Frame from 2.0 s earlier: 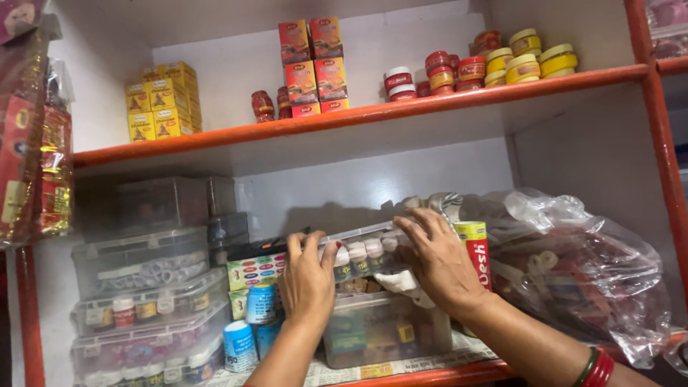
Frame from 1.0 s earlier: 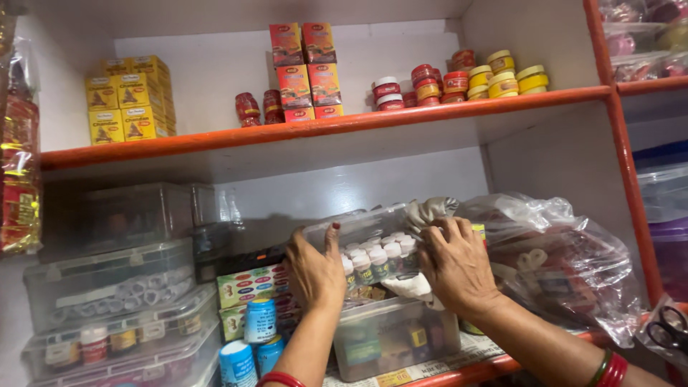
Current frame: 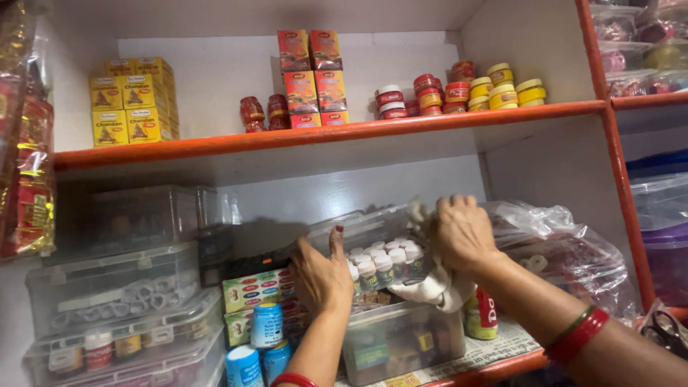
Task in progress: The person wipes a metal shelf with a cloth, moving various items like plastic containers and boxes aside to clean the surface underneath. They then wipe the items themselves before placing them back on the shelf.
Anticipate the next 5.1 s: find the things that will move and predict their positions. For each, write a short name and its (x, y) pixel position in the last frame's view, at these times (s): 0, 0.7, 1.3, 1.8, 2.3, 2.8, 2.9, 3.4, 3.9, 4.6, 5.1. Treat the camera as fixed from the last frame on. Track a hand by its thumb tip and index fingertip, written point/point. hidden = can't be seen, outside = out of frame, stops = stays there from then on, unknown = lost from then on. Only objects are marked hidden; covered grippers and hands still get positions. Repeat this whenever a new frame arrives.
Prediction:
clear plastic case of small white-capped bottles: (378, 256) (359, 247) (362, 256) (365, 255) (359, 254) (361, 254) (362, 256) (361, 256) (363, 258) (354, 248) (353, 251)
white striped cloth: (439, 282) (435, 260) (423, 282) (439, 261) (441, 261) (437, 261) (440, 260) (440, 256) (440, 262) (433, 261) (440, 262)
right hand: (437, 221)/(448, 214) (369, 267)/(355, 252) (380, 261)/(371, 244) (381, 254)/(377, 242) (376, 256)/(377, 253) (377, 254)/(375, 250) (374, 257)/(383, 250) (380, 249)/(373, 242) (384, 250)/(376, 240) (363, 267)/(352, 258) (372, 269)/(360, 257)

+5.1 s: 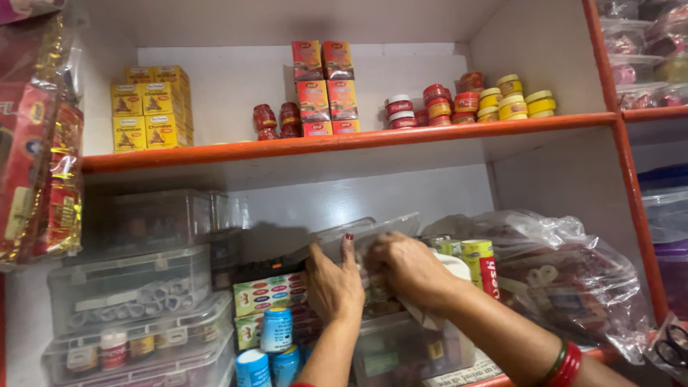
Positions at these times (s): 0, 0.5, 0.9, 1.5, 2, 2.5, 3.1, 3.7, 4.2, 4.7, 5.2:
clear plastic case of small white-capped bottles: (363, 258) (373, 257) (379, 269) (374, 266) (385, 263) (386, 266) (392, 263) (395, 251) (388, 251) (385, 256) (385, 255)
white striped cloth: (451, 271) (456, 274) (431, 305) (430, 301) (457, 276) (446, 295) (433, 298) (437, 297) (429, 295) stops
left hand: (352, 235)/(317, 241) (352, 236)/(321, 241) (350, 236)/(323, 241) (349, 236)/(323, 240) (350, 238)/(325, 241) (344, 242)/(327, 234) (370, 253)/(356, 231) (382, 273)/(371, 231) (381, 273)/(360, 248) (371, 273)/(356, 248) (371, 273)/(357, 251)
right hand: (382, 277)/(370, 265) (395, 252)/(389, 227) (404, 228)/(408, 217) (400, 247)/(389, 235) (464, 209)/(459, 207) (444, 277)/(428, 220) (421, 279)/(409, 226) (421, 263)/(423, 223) (421, 265)/(424, 236) (426, 264)/(418, 230) (424, 264)/(423, 239)

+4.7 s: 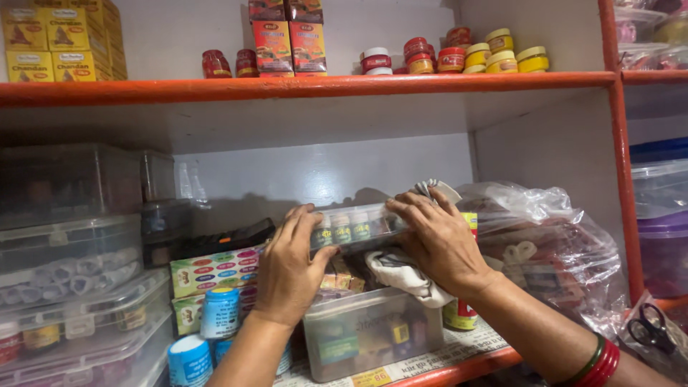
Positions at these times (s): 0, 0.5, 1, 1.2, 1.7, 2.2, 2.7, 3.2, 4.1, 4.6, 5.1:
clear plastic case of small white-capped bottles: (353, 228) (352, 228) (352, 228) (352, 227) (353, 229) (351, 231) (357, 227) (355, 226) (351, 220) (349, 209) (337, 213)
left hand: (335, 248)/(318, 219) (335, 248)/(320, 223) (335, 250)/(320, 226) (336, 251)/(321, 228) (335, 253)/(322, 227) (330, 255)/(312, 214) (334, 252)/(323, 210) (339, 247)/(328, 221) (332, 244)/(290, 207) (300, 195)/(314, 200) (282, 206)/(289, 211)
right hand: (399, 238)/(392, 199) (397, 238)/(396, 209) (397, 240)/(399, 210) (397, 237)/(399, 210) (396, 240)/(400, 210) (394, 247)/(390, 203) (399, 241)/(398, 199) (405, 238)/(398, 205) (407, 235)/(404, 189) (400, 236)/(404, 189) (395, 183)/(380, 179)

